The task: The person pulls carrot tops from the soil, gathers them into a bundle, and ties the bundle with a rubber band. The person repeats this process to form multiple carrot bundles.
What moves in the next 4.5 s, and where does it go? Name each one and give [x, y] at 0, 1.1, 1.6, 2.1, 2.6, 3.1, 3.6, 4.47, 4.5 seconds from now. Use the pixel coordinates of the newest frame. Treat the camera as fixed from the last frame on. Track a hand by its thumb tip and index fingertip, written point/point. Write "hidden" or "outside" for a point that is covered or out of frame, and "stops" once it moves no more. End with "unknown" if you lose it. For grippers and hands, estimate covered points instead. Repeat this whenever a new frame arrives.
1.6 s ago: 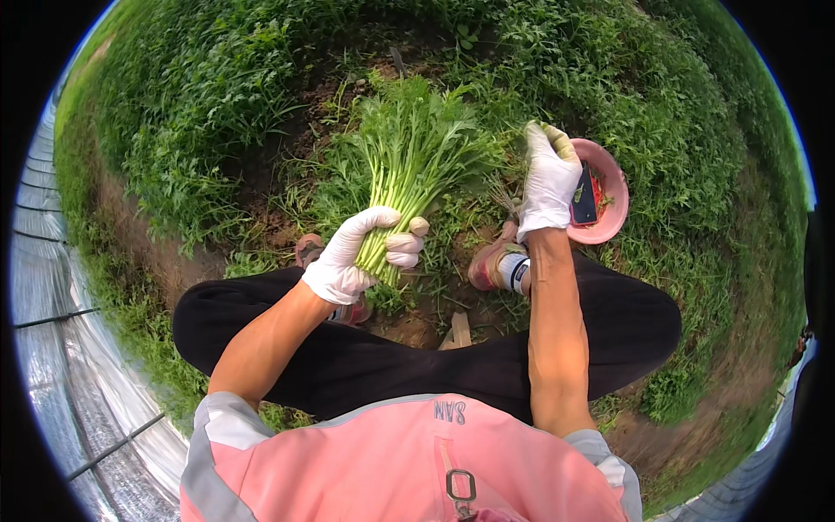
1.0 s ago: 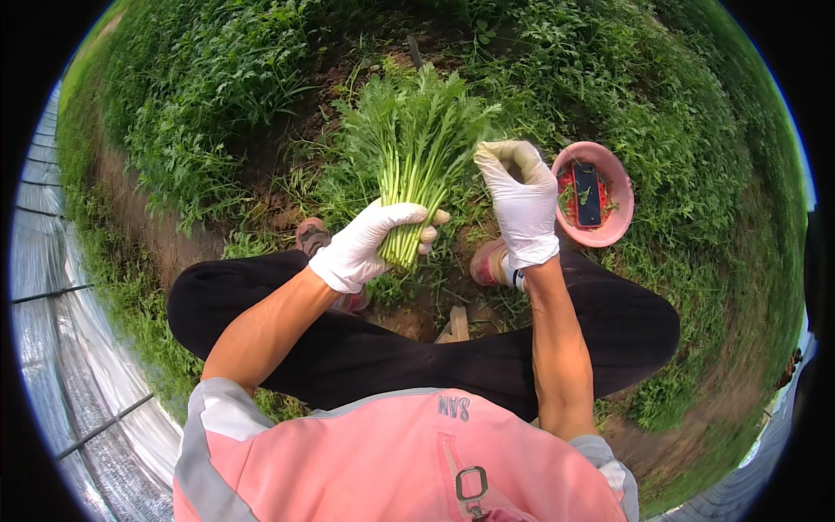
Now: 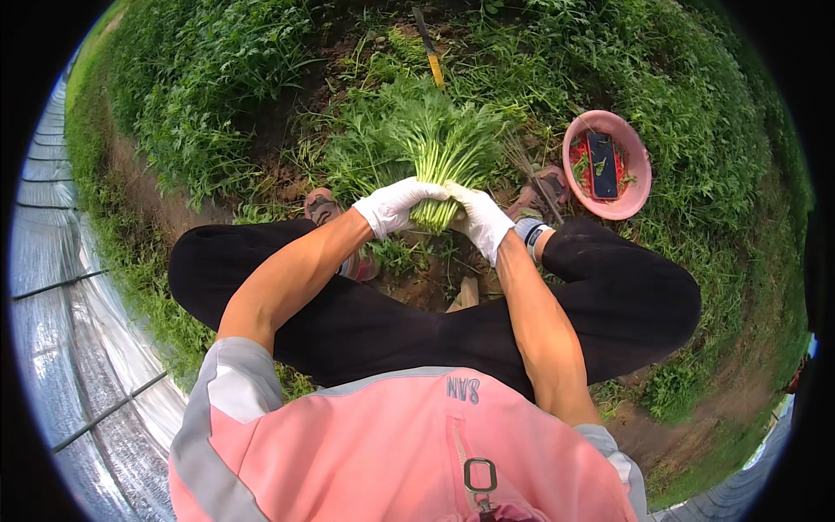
bunch of leafy carrot tops: [441, 154] [464, 172] [465, 170] [465, 167] [461, 151] [400, 40] [432, 74] [423, 44] [422, 69]
left hand: [448, 192]/[454, 188] [451, 207]/[453, 210] [452, 205]/[454, 203] [455, 200]/[456, 204] [440, 185]/[442, 190] [373, 89]/[371, 92] [418, 99]/[413, 106] [431, 111]/[426, 113] [432, 114]/[427, 115]
right hand: [450, 180]/[439, 184] [456, 200]/[453, 206] [457, 200]/[454, 205] [457, 206]/[455, 209] [470, 197]/[466, 195] [578, 114]/[574, 118] [557, 131]/[559, 131] [556, 157]/[560, 159] [553, 164]/[557, 166]

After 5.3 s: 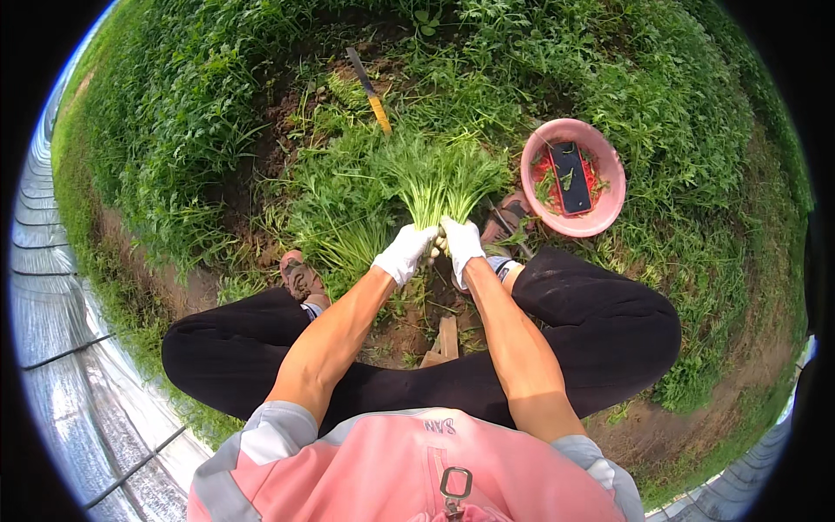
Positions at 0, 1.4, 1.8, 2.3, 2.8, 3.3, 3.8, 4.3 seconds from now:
bunch of leafy carrot tops: [438, 185] [383, 220] [374, 244] [384, 235] [363, 215] [374, 223] [379, 223] [355, 221]
left hand: [440, 228]/[443, 235] [377, 313]/[387, 270] [351, 325]/[371, 299] [343, 312]/[361, 291] [337, 308]/[355, 294] [347, 307]/[359, 297] [339, 317]/[356, 299] [356, 312]/[358, 298]
right hand: [442, 214]/[441, 221] [368, 301]/[363, 268] [415, 305]/[407, 280] [429, 227]/[406, 197] [652, 45]/[646, 25] [415, 169]/[406, 169] [469, 108]/[481, 61] [526, 56]/[524, 37]

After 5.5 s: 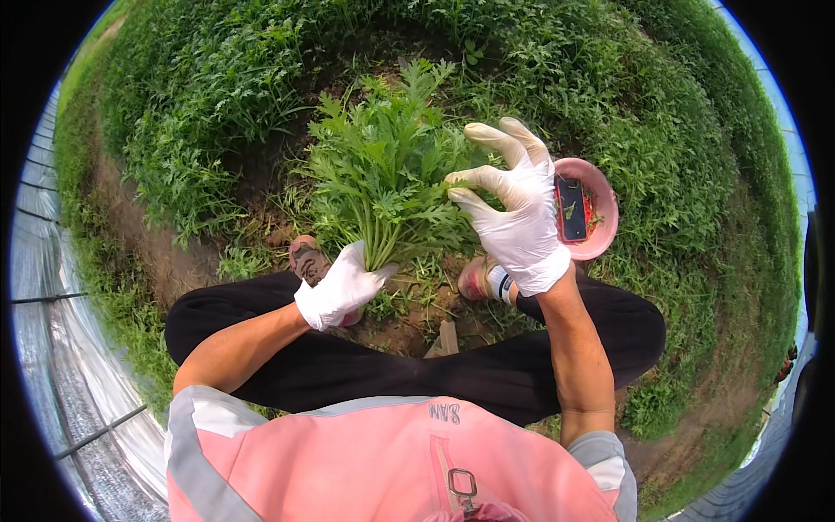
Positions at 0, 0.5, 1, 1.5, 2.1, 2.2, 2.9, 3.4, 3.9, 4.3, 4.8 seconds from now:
bunch of leafy carrot tops: [389, 183] [378, 182] [382, 218] [368, 226] [290, 154] [250, 153] [281, 213] [311, 213] [368, 205] [372, 198] [371, 198]
left hand: [397, 266]/[396, 253] [395, 250]/[401, 233] [390, 264]/[406, 245] [383, 280]/[385, 270] [303, 203]/[314, 189] [278, 179]/[291, 164] [316, 236]/[320, 227] [347, 235]/[350, 228] [393, 241]/[393, 234] [395, 236]/[397, 233] [390, 238]/[382, 237]
right hand: [458, 194]/[462, 178] [467, 228]/[471, 220] [404, 226]/[394, 245] [379, 243]/[380, 257] [465, 189]/[457, 188] [451, 204]/[446, 205] [365, 197]/[354, 199] [432, 166]/[420, 175] [403, 237]/[405, 233] [408, 238]/[403, 237] [383, 234]/[408, 232]

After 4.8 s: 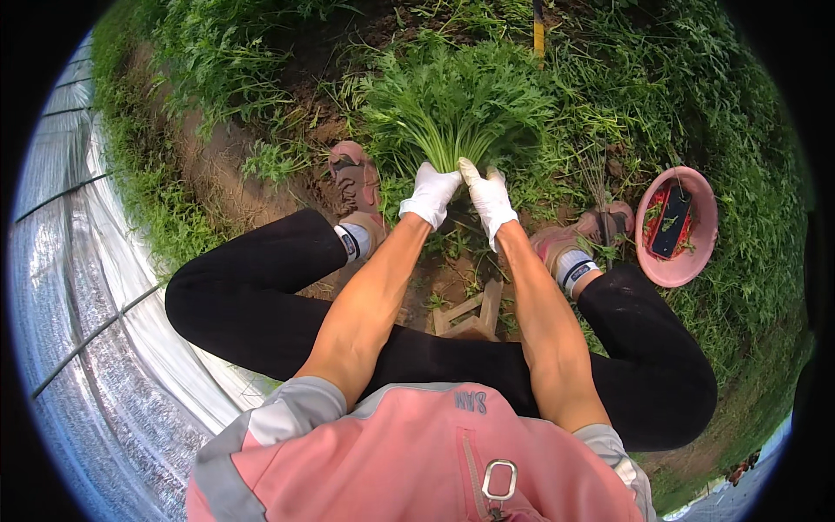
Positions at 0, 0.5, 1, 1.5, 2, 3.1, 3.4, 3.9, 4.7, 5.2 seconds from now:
bunch of leafy carrot tops: [454, 111] [450, 117] [452, 118] [455, 114] [457, 114] [456, 108] [460, 106] [462, 102] [484, 85] [548, 165]
left hand: [465, 166]/[455, 160] [404, 171]/[391, 169] [412, 163]/[415, 166] [425, 149]/[428, 159] [431, 142]/[425, 157] [426, 135]/[437, 139] [433, 125]/[445, 130] [432, 120]/[443, 130] [472, 87]/[494, 110] [577, 168]/[540, 170]
right hand: [457, 160]/[487, 162] [451, 162]/[484, 160] [455, 161]/[488, 163] [453, 157]/[486, 163] [453, 156]/[482, 163] [450, 138]/[467, 147] [450, 132]/[469, 148] [449, 129]/[462, 145] [448, 108]/[452, 121] [501, 183]/[485, 177]

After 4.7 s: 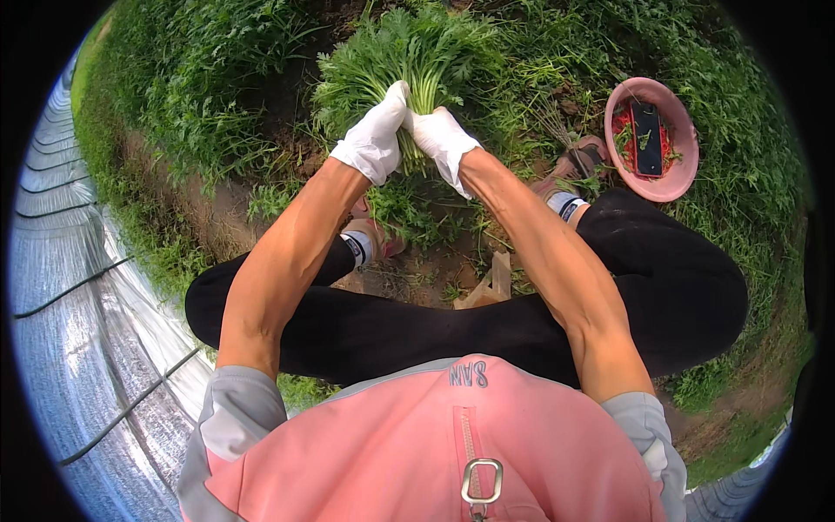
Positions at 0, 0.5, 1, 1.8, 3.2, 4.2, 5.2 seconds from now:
bunch of leafy carrot tops: [412, 76] [481, 114] [486, 99] [456, 142] [394, 176] [332, 101] [410, 65]
left hand: [400, 79]/[428, 92] [490, 96]/[482, 124] [427, 161]/[425, 86] [456, 187]/[498, 143] [404, 135]/[388, 100] [367, 47]/[367, 62] [425, 9]/[433, 45]
right hand: [390, 104]/[404, 117] [449, 144]/[437, 147] [485, 130]/[468, 127] [499, 205]/[458, 191] [344, 110]/[355, 69] [448, 55]/[406, 47] [448, 46]/[407, 46]

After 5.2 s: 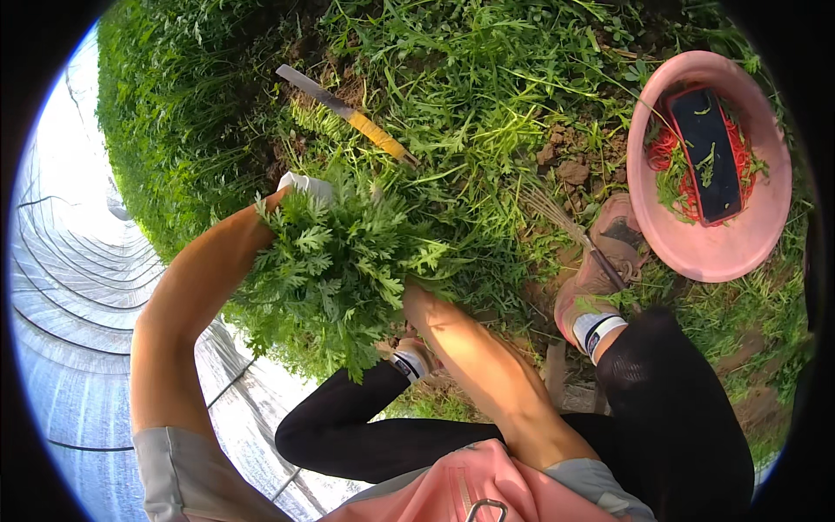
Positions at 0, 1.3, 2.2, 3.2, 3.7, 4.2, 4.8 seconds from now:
bunch of leafy carrot tops: [342, 268] outside [362, 490] [372, 491] [351, 505] outside outside
left hand: [306, 186]/[357, 199] outside [353, 496]/[326, 452] [389, 506]/[352, 480] outside/[336, 498] outside/[278, 507] [281, 518]/[259, 499]
right hand: [367, 201]/[333, 225] outside/[187, 503] [330, 504]/[303, 506] outside outside outside outside

